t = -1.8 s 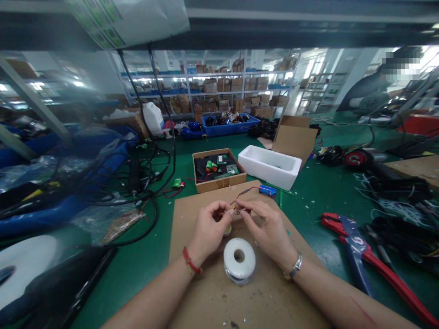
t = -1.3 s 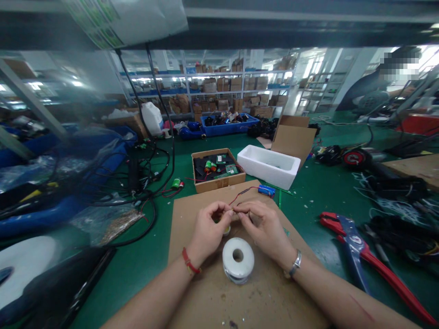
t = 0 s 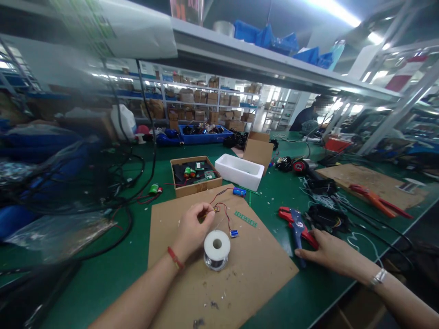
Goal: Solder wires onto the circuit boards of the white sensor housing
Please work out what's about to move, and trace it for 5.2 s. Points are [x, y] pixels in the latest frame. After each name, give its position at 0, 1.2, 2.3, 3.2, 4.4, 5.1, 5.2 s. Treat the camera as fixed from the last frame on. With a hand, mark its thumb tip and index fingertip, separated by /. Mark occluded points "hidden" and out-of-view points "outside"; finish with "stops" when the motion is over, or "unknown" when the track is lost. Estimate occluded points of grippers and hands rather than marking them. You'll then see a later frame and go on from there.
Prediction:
red and blue wire stripper: [299, 228] [241, 217] [244, 222] [277, 214] [243, 221] [241, 219] [241, 217]
white sensor housing with circuit board and wires: [208, 218] [194, 212] [193, 214] [205, 224] [195, 214] [195, 215] [203, 222]
right hand: [297, 250]/[310, 243] [252, 215]/[237, 230] [246, 224]/[240, 241] [283, 219]/[269, 222] [249, 222]/[233, 225] [246, 221]/[232, 231] [249, 219]/[231, 224]

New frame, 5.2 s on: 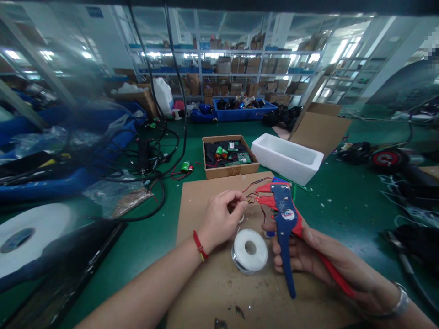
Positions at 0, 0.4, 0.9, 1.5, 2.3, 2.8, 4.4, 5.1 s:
red and blue wire stripper: [289, 224] [290, 222] [286, 227] [284, 228] [284, 227] [285, 228] [320, 217] [370, 239]
left hand: [246, 203]/[245, 206] [245, 201]/[241, 202] [247, 204]/[243, 206] [245, 203]/[240, 202] [248, 201]/[239, 202] [246, 205]/[247, 206] [248, 207]/[247, 208] [242, 197]/[241, 197]
right hand: [299, 228]/[270, 227] [299, 226]/[272, 226] [297, 226]/[268, 231] [294, 228]/[266, 233] [294, 228]/[266, 234] [296, 230]/[267, 236] [332, 223]/[299, 214] [391, 256]/[386, 262]

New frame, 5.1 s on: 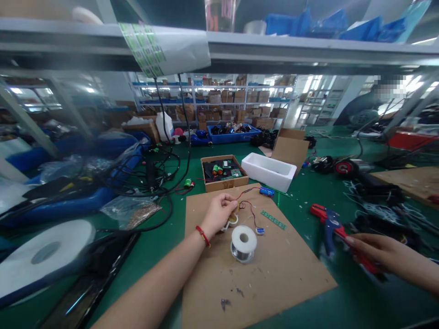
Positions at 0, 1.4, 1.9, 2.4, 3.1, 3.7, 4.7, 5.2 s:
blue soldering iron: hidden hidden hidden [157, 210] [208, 217] stops
right hand: [344, 235]/[346, 243] [254, 197]/[254, 202] [252, 197]/[251, 202] [249, 193]/[252, 197] [247, 201]/[251, 203] stops

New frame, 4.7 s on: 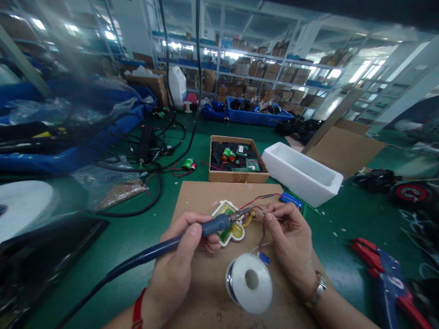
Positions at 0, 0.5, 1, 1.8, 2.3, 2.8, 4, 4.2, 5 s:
blue soldering iron: [204, 229] [203, 229] [204, 230] [204, 233] [204, 232] [204, 232] [185, 196] [194, 185] [235, 213]
white sensor housing with circuit board and wires: [228, 225] [228, 225] [229, 225] [228, 225] [228, 224] [228, 224] [226, 223] [228, 222] [244, 223]
left hand: [197, 222]/[207, 224] [197, 223]/[207, 226] [199, 223]/[208, 225] [196, 226]/[208, 225] [197, 227]/[207, 225] [199, 226]/[209, 227] [182, 181]/[193, 193] [193, 170]/[200, 186] [239, 224]/[247, 219]
right hand: [266, 213]/[273, 219] [266, 213]/[273, 220] [266, 213]/[272, 218] [267, 214]/[273, 221] [267, 213]/[272, 220] [266, 214]/[271, 221] [268, 209]/[269, 214] [268, 210]/[269, 215] [287, 205]/[279, 211]

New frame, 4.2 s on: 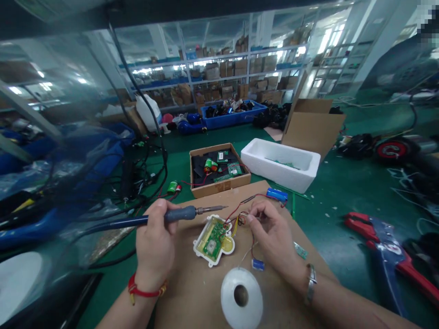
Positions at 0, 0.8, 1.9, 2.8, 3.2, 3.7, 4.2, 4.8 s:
blue soldering iron: [168, 216] [217, 230] [178, 217] [185, 231] stops
white sensor housing with circuit board and wires: [213, 240] [227, 237] [220, 240] stops
left hand: [163, 201]/[176, 214] [224, 238]/[228, 233] [187, 224]/[187, 212] [183, 215]/[189, 227] stops
right hand: [250, 216]/[252, 220] [265, 206]/[261, 212] [251, 213]/[250, 218] [249, 220]/[248, 222] stops

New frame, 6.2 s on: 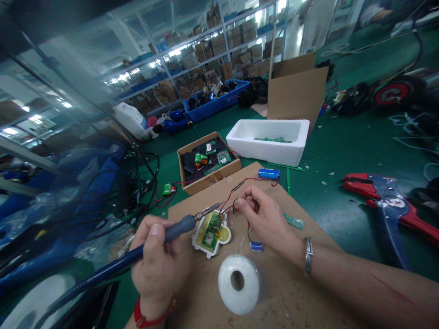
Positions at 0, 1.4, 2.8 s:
blue soldering iron: [167, 235] [192, 224] [189, 218]
left hand: [159, 222]/[172, 231] [211, 222]/[201, 216] [210, 222]/[198, 214]
right hand: [240, 200]/[241, 204] [238, 208]/[237, 206] [230, 216]/[232, 219]

